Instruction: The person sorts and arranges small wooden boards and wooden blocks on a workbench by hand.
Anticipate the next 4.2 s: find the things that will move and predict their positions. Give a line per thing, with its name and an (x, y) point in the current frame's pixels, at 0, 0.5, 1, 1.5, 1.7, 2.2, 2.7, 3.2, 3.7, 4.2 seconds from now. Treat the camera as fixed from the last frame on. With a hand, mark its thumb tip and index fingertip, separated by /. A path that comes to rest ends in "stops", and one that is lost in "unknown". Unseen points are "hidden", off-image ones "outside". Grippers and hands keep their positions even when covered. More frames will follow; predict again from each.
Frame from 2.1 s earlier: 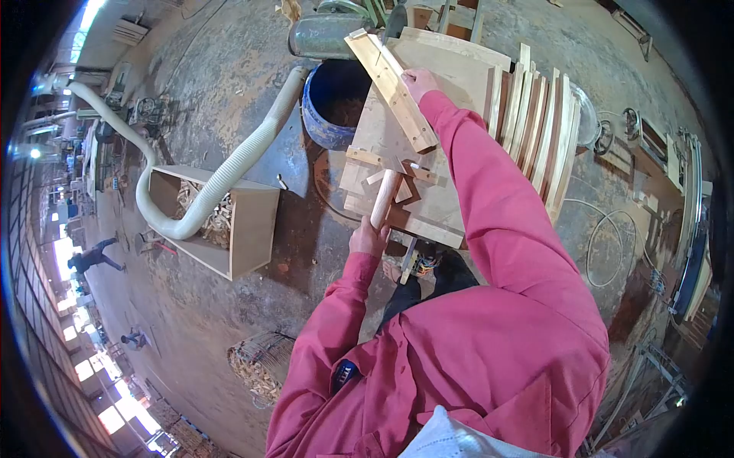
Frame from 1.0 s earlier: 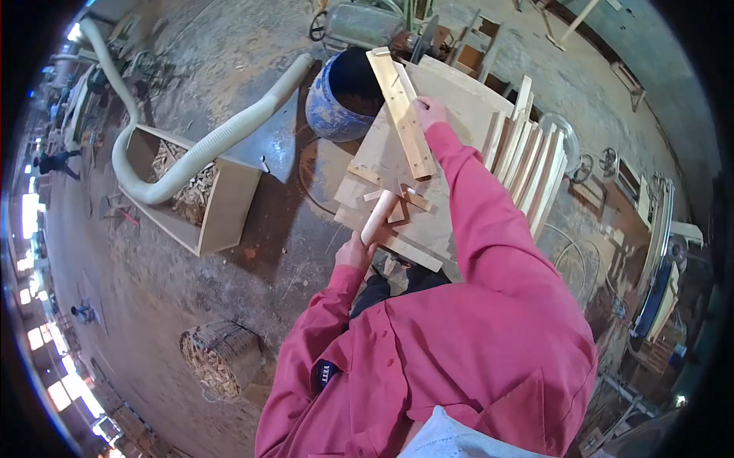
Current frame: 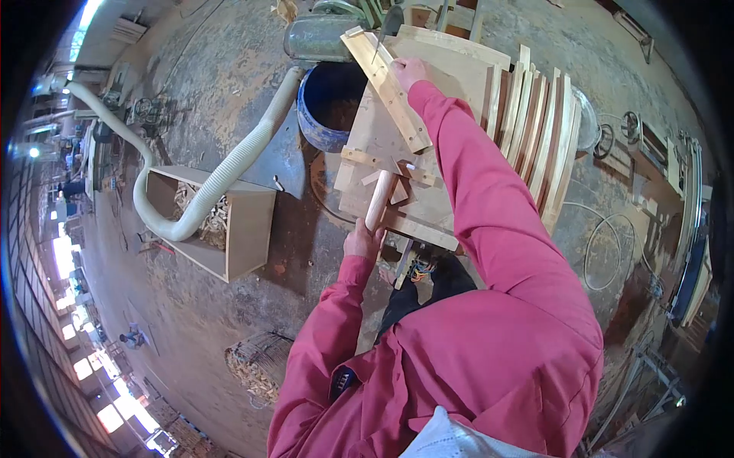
plywood sliding saw table with wooden handle: (411, 143) (410, 159) (402, 172) (408, 152) (412, 141) (415, 146) (414, 180) (380, 193) (391, 186) (412, 185)
thin pale wooden strip: (384, 54) (387, 77) (366, 78) (374, 60) (376, 49) (396, 72) hidden hidden hidden hidden
thin pale wooden strip: hidden hidden hidden hidden hidden (491, 102) hidden hidden hidden (476, 175)
left hand: (383, 227)/(367, 229) (377, 244)/(361, 242) (371, 262)/(356, 261) (378, 242)/(363, 243) (381, 230)/(366, 231) (381, 235)/(365, 234) (369, 255)/(354, 253) (365, 273)/(352, 266) (368, 267)/(356, 262) (370, 268)/(355, 268)
right hand: (393, 64)/(393, 62) (397, 91)/(402, 88) (370, 86)/(379, 86) (380, 68)/(385, 69) (381, 59)/(387, 60) (402, 72)/(411, 68) (466, 99)/(467, 97) (248, 266)/(236, 246) (446, 238)/(463, 215) (467, 199)/(473, 182)

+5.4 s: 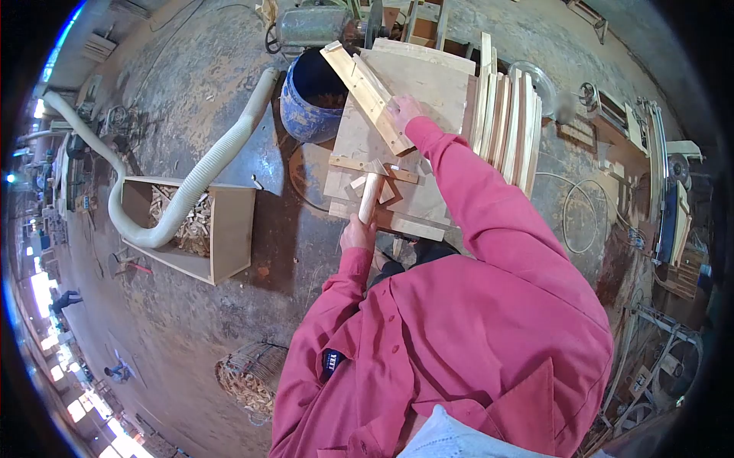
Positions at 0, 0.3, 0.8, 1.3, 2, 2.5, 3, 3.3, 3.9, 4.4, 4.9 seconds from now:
plywood sliding saw table with wooden handle: (401, 140) (400, 134) (407, 105) (403, 122) (399, 132) (405, 106) (402, 123) (397, 137) (400, 118) (405, 110) (398, 135)
thin pale wooden strip: (381, 94) (382, 86) (388, 64) (390, 74) (377, 77) (382, 55) (388, 74) (373, 77) (374, 58) (388, 53) (375, 76)
left hand: (374, 221)/(358, 222) (375, 212)/(359, 214) (383, 180)/(366, 182) (379, 196)/(362, 201) (375, 215)/(359, 213) (382, 182)/(366, 182) (379, 198)/(363, 203) (375, 216)/(359, 217) (379, 198)/(364, 197) (381, 187)/(366, 186) (375, 218)/(359, 217)
right hand: (388, 106)/(393, 102) (388, 99)/(394, 95) (395, 74)/(400, 70) (406, 93)/(410, 85) (387, 85)/(387, 82) (393, 61)/(391, 58) (405, 93)/(407, 89) (385, 92)/(386, 88) (385, 68)/(387, 66) (401, 64)/(407, 61) (388, 90)/(388, 86)

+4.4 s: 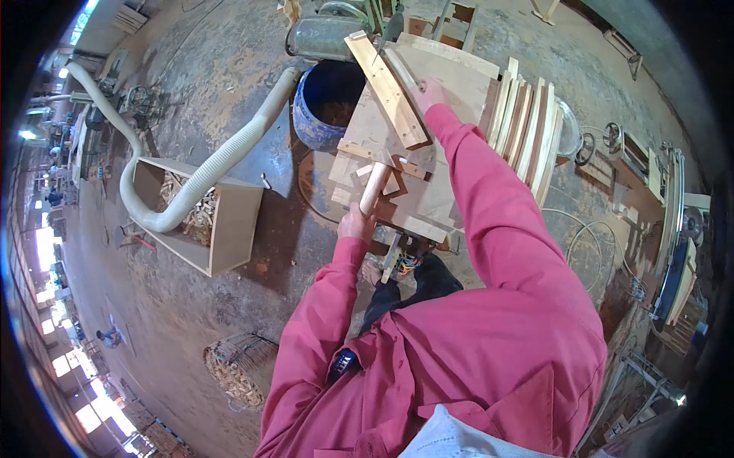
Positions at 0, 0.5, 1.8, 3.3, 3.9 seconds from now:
plywood sliding saw table with wooden handle: (411, 137) (399, 164) (410, 138) (412, 131) (400, 163)
thin pale wooden strip: (403, 72) (382, 96) (403, 74) (400, 66) (384, 89)
left hand: (375, 215)/(360, 211) (364, 245)/(349, 241) (374, 215)/(358, 215) (376, 211)/(361, 208) (364, 245)/(350, 241)
right hand: (413, 87)/(421, 83) (394, 114)/(396, 110) (409, 92)/(416, 84) (406, 71)/(410, 71) (387, 101)/(394, 99)

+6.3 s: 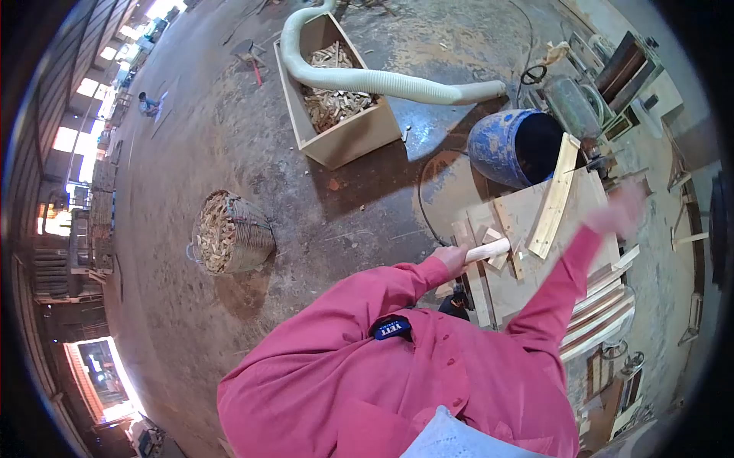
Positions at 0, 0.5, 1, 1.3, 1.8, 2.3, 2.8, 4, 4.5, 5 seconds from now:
plywood sliding saw table with wooden handle: (539, 243) (533, 252) (536, 255) (537, 259) (539, 253) (534, 250) hidden (553, 240) (546, 240) (566, 233)
thin pale wooden strip: hidden hidden (568, 311) (569, 311) (565, 278) (560, 217) (564, 214) (577, 215) (575, 199) (595, 196)
right hand: (621, 197)/(626, 190) (484, 267)/(498, 255) (525, 310)/(543, 309) (549, 305)/(566, 303) (552, 277)/(567, 276) (551, 231)/(558, 230) (556, 229)/(562, 228) (570, 232)/(572, 229) (572, 213)/(574, 213) (590, 205)/(589, 203)

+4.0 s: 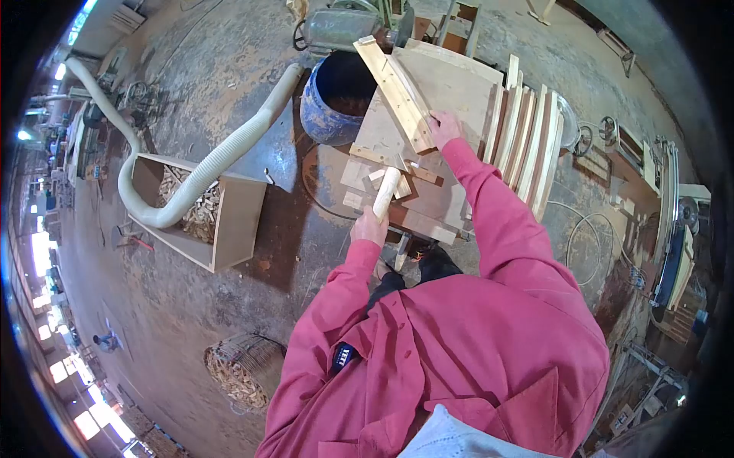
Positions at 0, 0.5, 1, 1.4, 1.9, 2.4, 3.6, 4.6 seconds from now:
plywood sliding saw table with wooden handle: (420, 141) (416, 147) (426, 122) (426, 129) (416, 147) (421, 130) (413, 148) (426, 126)
thin pale wooden strip: (416, 101) (402, 91) (417, 70) (424, 75) (402, 89) (408, 71) (398, 84) (419, 66)
left hand: (386, 216)/(372, 215) (383, 225)/(369, 223) (394, 193)/(378, 194) (392, 201)/(377, 201) (382, 225)/(368, 224) (390, 207)/(375, 204) (382, 226)/(369, 223) (391, 198)/(377, 198)
right hand: (428, 118)/(429, 113) (413, 103)/(417, 100) (422, 80)/(422, 79) (436, 100)/(440, 94) (412, 103)/(413, 100) (416, 84)/(418, 83) (410, 98)/(414, 94) (427, 84)/(434, 79)

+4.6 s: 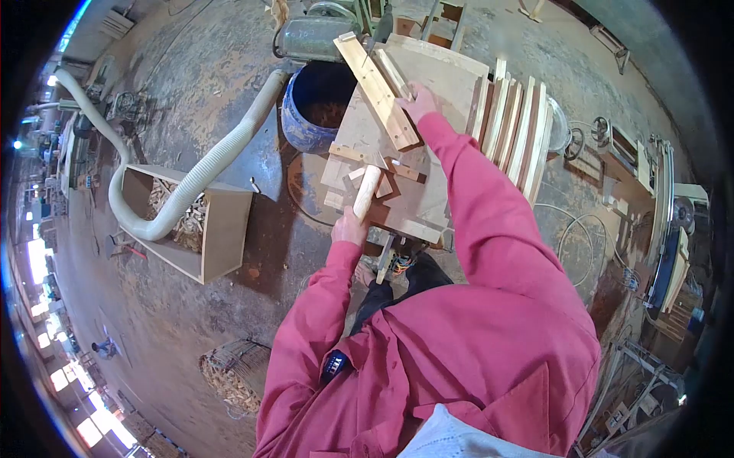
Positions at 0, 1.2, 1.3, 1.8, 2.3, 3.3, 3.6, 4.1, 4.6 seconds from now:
plywood sliding saw table with wooden handle: (401, 139) (400, 137) (401, 133) (398, 147) (389, 163) (399, 139) (391, 155) (387, 168) (395, 143)
thin pale wooden strip: (393, 76) (382, 68) (384, 66) (386, 80) (366, 81) (390, 64) (372, 80) (357, 74) (366, 55)
left hand: (367, 215)/(352, 216) (368, 215)/(353, 214) (369, 209)/(355, 210) (364, 225)/(349, 224) (357, 244)/(345, 243) (367, 216)/(353, 218) (361, 235)/(347, 236) (355, 252)/(343, 250) (364, 224)/(351, 224)
right hand: (402, 94)/(411, 88) (389, 78)/(391, 76) (392, 74)/(393, 72) (397, 98)/(403, 94) (374, 93)/(377, 92) (394, 71)/(400, 67) (378, 90)/(384, 88) (362, 84)/(368, 86) (370, 63)/(376, 65)

